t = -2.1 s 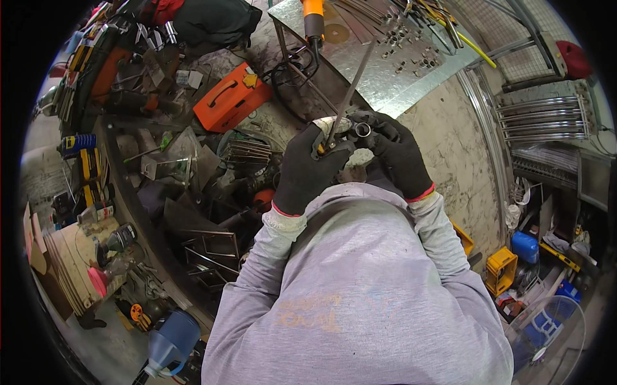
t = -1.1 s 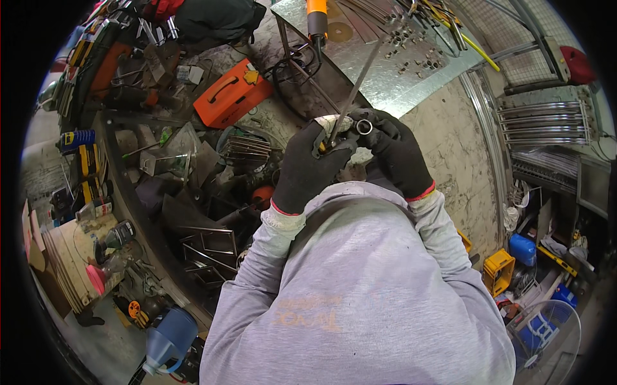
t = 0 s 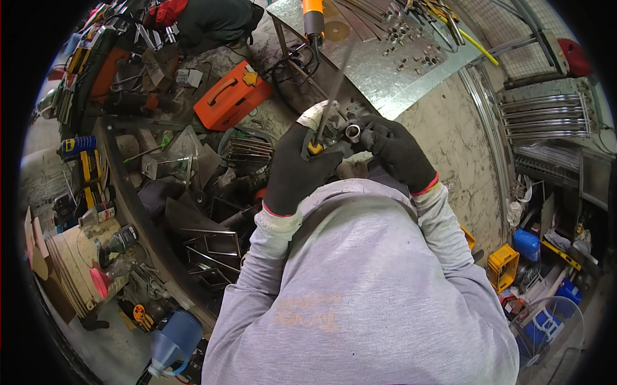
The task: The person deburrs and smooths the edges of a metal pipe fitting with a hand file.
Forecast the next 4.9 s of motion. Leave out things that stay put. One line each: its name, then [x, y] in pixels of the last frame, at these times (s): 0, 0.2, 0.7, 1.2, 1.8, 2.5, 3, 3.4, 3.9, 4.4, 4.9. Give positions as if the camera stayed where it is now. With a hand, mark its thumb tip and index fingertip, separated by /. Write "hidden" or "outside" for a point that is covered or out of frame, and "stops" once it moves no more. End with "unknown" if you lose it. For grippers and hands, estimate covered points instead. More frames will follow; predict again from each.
metal hand file with yellow-black handle: [332, 98] [373, 109] [385, 92] [351, 138] [365, 123] [365, 117] [364, 124] [364, 124] [365, 124] [371, 112] [370, 105]
short metal pipe fitting: [353, 132] [356, 138] [385, 107] [381, 101] [382, 101] [373, 103] [375, 102] [375, 102] [378, 101] [375, 99] [371, 100]
left hand: [340, 142]/[334, 114] [350, 155]/[353, 121] [382, 117]/[377, 99] [340, 159]/[337, 158] [357, 140]/[353, 144] [355, 132]/[351, 133] [360, 135]/[355, 137] [358, 137]/[355, 137] [361, 133]/[357, 133] [364, 127]/[360, 128] [363, 124]/[357, 126]
right hand: [365, 134]/[351, 126] [368, 137]/[355, 134] [394, 104]/[385, 107] [382, 99]/[386, 99] [386, 96]/[395, 105] [375, 96]/[383, 113] [374, 97]/[381, 113] [374, 98]/[379, 114] [374, 104]/[381, 116] [371, 99]/[380, 115] [371, 102]/[375, 113]

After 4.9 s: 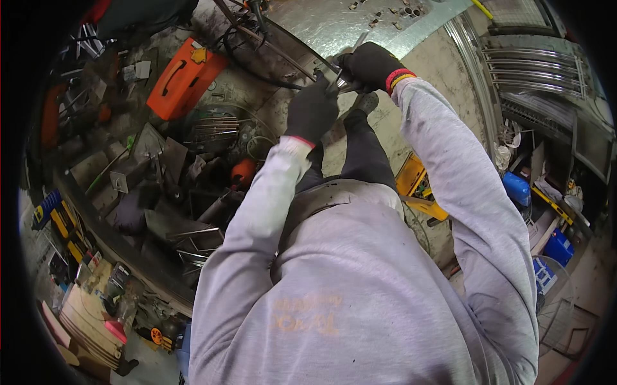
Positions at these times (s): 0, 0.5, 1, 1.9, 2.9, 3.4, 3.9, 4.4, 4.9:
metal hand file with yellow-black handle: [342, 70] [356, 51] [360, 50] [327, 116] [337, 92] [336, 92] [340, 88] [347, 74] [350, 65]
short metal pipe fitting: [343, 63] [345, 60] [346, 62] [357, 63] [351, 63] [349, 64] [350, 65] [350, 61] [348, 60]
left hand: [336, 94]/[328, 96] [340, 85]/[333, 86] [341, 81]/[333, 79] [313, 143]/[309, 147] [326, 118]/[323, 119] [332, 110]/[328, 111] [336, 106]/[333, 107] [339, 95]/[333, 97] [342, 90]/[335, 93]
right hand: [344, 65]/[349, 78] [340, 55]/[353, 74] [347, 66]/[357, 76] [356, 56]/[365, 71] [350, 56]/[360, 74] [346, 57]/[357, 76] [345, 60]/[356, 78] stops

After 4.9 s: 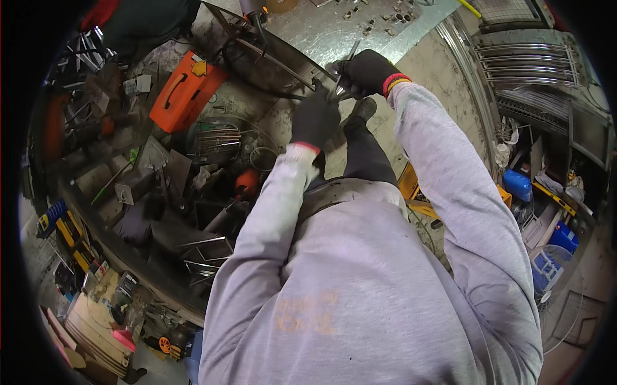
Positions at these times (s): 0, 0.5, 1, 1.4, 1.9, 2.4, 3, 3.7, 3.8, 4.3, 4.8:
metal hand file with yellow-black handle: [342, 74] [343, 61] [349, 57] [347, 57] [345, 58] [337, 79] [341, 81] [342, 59] [339, 60] [238, 154] [249, 125]
short metal pipe fitting: [340, 69] [337, 71] [338, 72] [336, 72] [333, 73] [337, 68] [341, 68] [333, 65] [331, 66] [337, 67] [339, 98]
left hand: [336, 99]/[330, 102] [333, 96]/[328, 96] [337, 91]/[329, 90] [339, 97]/[331, 93] [338, 91]/[331, 91] [329, 104]/[322, 97] [334, 106]/[326, 106] [333, 93]/[325, 95] [328, 95]/[321, 97] [255, 185]/[259, 185] [256, 159]/[266, 159]
right hand: [333, 69]/[346, 85] [328, 68]/[343, 85] [339, 73]/[347, 84] [333, 67]/[345, 84] [335, 68]/[349, 83] [330, 62]/[341, 80] [334, 65]/[346, 82] [330, 62]/[342, 80] [330, 61]/[341, 79] [331, 64]/[343, 77] [343, 87]/[337, 98]

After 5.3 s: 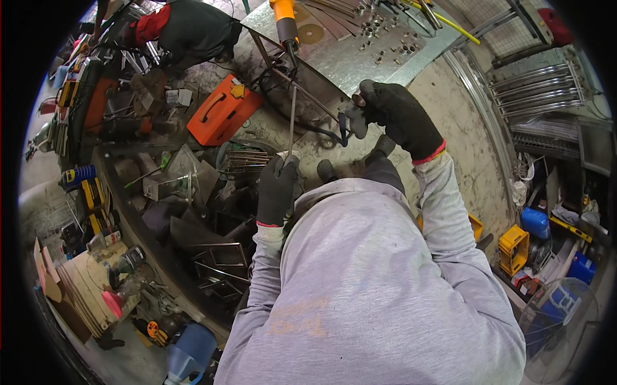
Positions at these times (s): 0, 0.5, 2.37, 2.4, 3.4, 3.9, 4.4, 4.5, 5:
metal hand file with yellow-black handle: [292, 129] [293, 129] [348, 115] [347, 115] [352, 119] [354, 114] [351, 107] [349, 92] [352, 84]
short metal pipe fitting: [359, 99] [371, 99] [363, 93] [362, 93] [362, 98] [360, 95] [354, 95] [350, 93] [346, 93]
left hand: [291, 161]/[296, 165] [294, 162]/[297, 170] [343, 134]/[338, 138] [342, 133]/[338, 137] [348, 135]/[346, 141] [351, 129]/[352, 132] [351, 125]/[347, 128] [349, 115]/[342, 118] [348, 106]/[344, 109]
right hand: [366, 95]/[353, 105] [388, 93]/[346, 102] [363, 93]/[372, 98] [363, 93]/[371, 98] [362, 96]/[371, 102] [358, 94]/[371, 99] [359, 93]/[367, 95] [356, 92]/[365, 94] [349, 91]/[364, 94]

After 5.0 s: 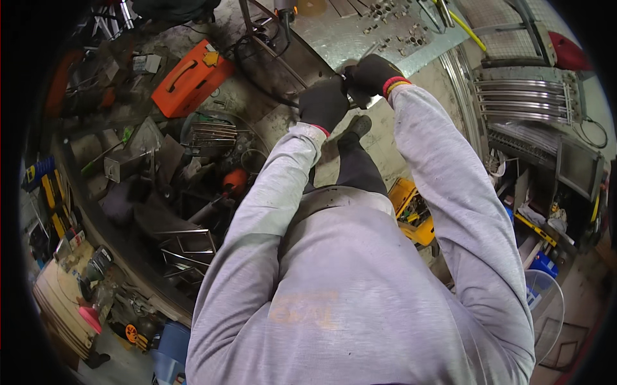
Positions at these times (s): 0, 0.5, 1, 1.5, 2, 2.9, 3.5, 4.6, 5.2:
metal hand file with yellow-black handle: [355, 67] [360, 78] [359, 70] [364, 66] [364, 81] [349, 83] [355, 89] [352, 71] [363, 73]
short metal pipe fitting: [345, 75] [356, 78] [351, 78] [353, 75] [359, 81] [353, 73] [356, 82] [346, 75] [354, 75]
left hand: [345, 89]/[340, 91] [347, 95]/[345, 97] [349, 97]/[342, 99] [349, 88]/[340, 91] [351, 98]/[343, 98] [343, 102]/[335, 103] [350, 105]/[344, 115] [339, 98]/[335, 98] [348, 93]/[342, 94]
right hand: [349, 73]/[364, 78] [360, 87]/[364, 87] [363, 89]/[363, 88] [362, 85]/[363, 82] [357, 80]/[371, 99] [354, 80]/[361, 81] [358, 83]/[369, 94] [347, 80]/[355, 88] [352, 74]/[361, 81]

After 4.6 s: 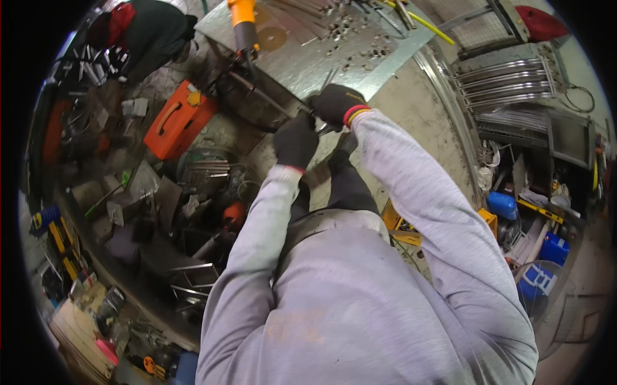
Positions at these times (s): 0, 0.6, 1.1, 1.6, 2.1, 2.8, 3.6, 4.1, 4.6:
metal hand file with yellow-black handle: [319, 95] [329, 95] [329, 97] [323, 90] [323, 86] [316, 113] [314, 105] [322, 101] [317, 99]
left hand: [312, 125]/[308, 125] [318, 118]/[314, 119] [325, 117]/[326, 127] [319, 118]/[314, 121] [315, 112]/[312, 112] [315, 132]/[316, 137] [313, 120]/[305, 123] [318, 120]/[315, 127] [314, 119]/[308, 125]
right hand: [315, 106]/[325, 111] [319, 98]/[331, 102] [320, 99]/[334, 104] [325, 107]/[324, 106] [315, 100]/[323, 108] [317, 97]/[329, 102] [314, 98]/[324, 99] [320, 97]/[333, 104] [314, 98]/[326, 99]

